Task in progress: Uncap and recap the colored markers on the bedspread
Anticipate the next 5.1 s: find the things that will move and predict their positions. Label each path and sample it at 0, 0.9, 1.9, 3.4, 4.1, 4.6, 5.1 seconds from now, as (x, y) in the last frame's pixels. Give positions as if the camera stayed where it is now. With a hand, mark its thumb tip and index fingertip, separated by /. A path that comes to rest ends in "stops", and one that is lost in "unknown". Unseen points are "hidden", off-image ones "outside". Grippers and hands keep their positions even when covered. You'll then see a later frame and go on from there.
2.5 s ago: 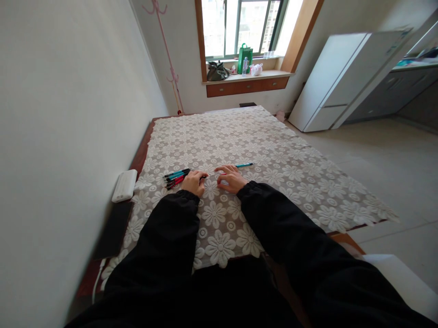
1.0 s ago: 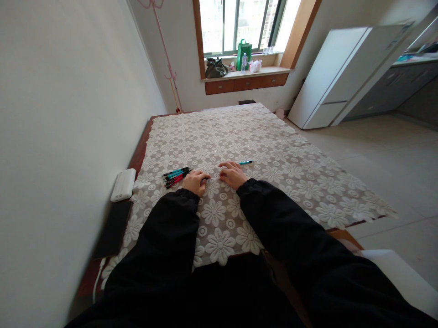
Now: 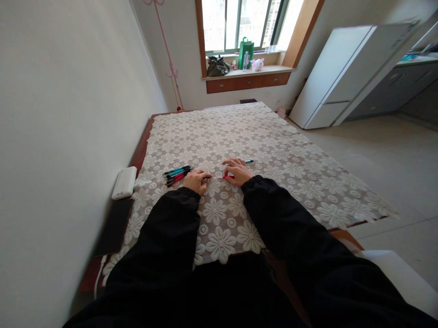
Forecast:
red pen barrel: (228, 177) (223, 178) (220, 177) (220, 175) (220, 174) (219, 176) (218, 169)
left hand: (206, 180)/(212, 178) (207, 184)/(213, 176) (210, 180)/(213, 178) (211, 178)/(210, 171) (211, 177)/(209, 172) (210, 176)/(210, 177) (201, 168)/(201, 178)
right hand: (226, 178)/(225, 177) (220, 180)/(219, 179) (220, 177)/(219, 177) (220, 175)/(219, 175) (220, 174)/(219, 175) (220, 176)/(218, 177) (224, 168)/(223, 165)

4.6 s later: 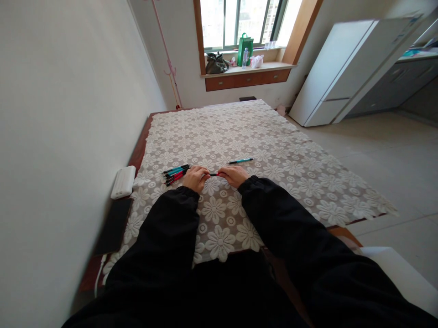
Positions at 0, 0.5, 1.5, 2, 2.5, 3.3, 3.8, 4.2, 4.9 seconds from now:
red pen barrel: (218, 174) (217, 164) (222, 165) (221, 159) (223, 164) (247, 161) stops
black pen tip with refill: (212, 174) (206, 169) (210, 170) (208, 167) (208, 168) (234, 164) stops
red pen barrel: (177, 176) (177, 176) (177, 176) (177, 176) (177, 176) hidden hidden (181, 169) (186, 165)
black pen tip with refill: hidden hidden hidden hidden hidden hidden hidden (188, 168) (190, 159)
left hand: (209, 175)/(210, 175) (200, 167)/(200, 177) (205, 172)/(204, 173) (203, 170)/(202, 169) (204, 171)/(203, 170) (193, 173)/(193, 168) (189, 175)/(191, 173) (185, 174)/(184, 170) (191, 164)/(188, 161)
right hand: (219, 175)/(217, 175) (224, 167)/(223, 164) (227, 164)/(230, 171) (229, 157)/(222, 162) (230, 158)/(224, 166) (248, 160)/(247, 161) (243, 161)/(243, 162) (242, 161)/(242, 160) (232, 164)/(231, 166)

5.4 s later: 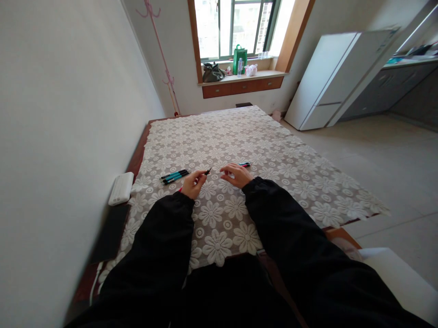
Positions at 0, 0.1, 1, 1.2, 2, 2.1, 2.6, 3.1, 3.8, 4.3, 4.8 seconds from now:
red pen barrel: (198, 179) (201, 182) (199, 181) (195, 182) (197, 177) (197, 177) (213, 180) (215, 181) stops
black pen tip with refill: (207, 171) (212, 177) (207, 177) (200, 177) (204, 171) (203, 171) (207, 173) (208, 181) stops
left hand: (206, 177)/(208, 173) (209, 181)/(212, 177) (206, 181)/(204, 181) (201, 180)/(197, 183) (208, 175)/(203, 173) (208, 174)/(203, 173) (211, 178)/(209, 176) (212, 183)/(211, 180) (212, 183)/(210, 183) (210, 182)/(209, 185) (211, 182)/(210, 190)
right hand: (221, 176)/(220, 173) (221, 176)/(220, 172) (221, 180)/(222, 181) (221, 180)/(222, 181) (218, 183)/(219, 182) (217, 185)/(217, 182) (209, 187)/(209, 184) (217, 181)/(219, 184) (215, 185)/(219, 184) (215, 184)/(215, 183) (215, 183)/(214, 183)

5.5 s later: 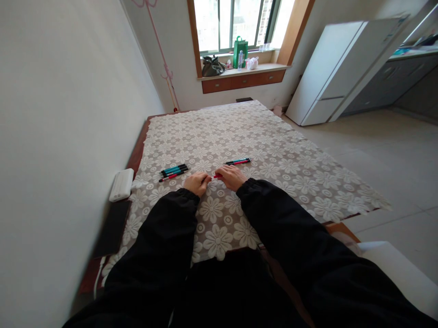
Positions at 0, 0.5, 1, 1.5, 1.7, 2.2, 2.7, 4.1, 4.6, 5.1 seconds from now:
red pen barrel: (218, 176) (226, 172) (225, 174) (229, 174) (226, 176) (227, 174) (231, 176) (229, 174) (227, 179) (231, 175)
left hand: (209, 178)/(210, 182) (200, 176)/(205, 175) (201, 176)/(206, 175) (206, 176)/(210, 174) (207, 177)/(211, 175) (208, 178)/(211, 174) (204, 179)/(208, 175) (209, 182)/(210, 181) stops
right hand: (217, 178)/(216, 177) (225, 172)/(223, 173) (224, 174)/(222, 177) (228, 174)/(225, 174) (222, 175)/(221, 175) (224, 173)/(224, 175) (229, 171)/(227, 173) (224, 177)/(222, 177) (223, 182)/(223, 182) (229, 176)/(227, 176)

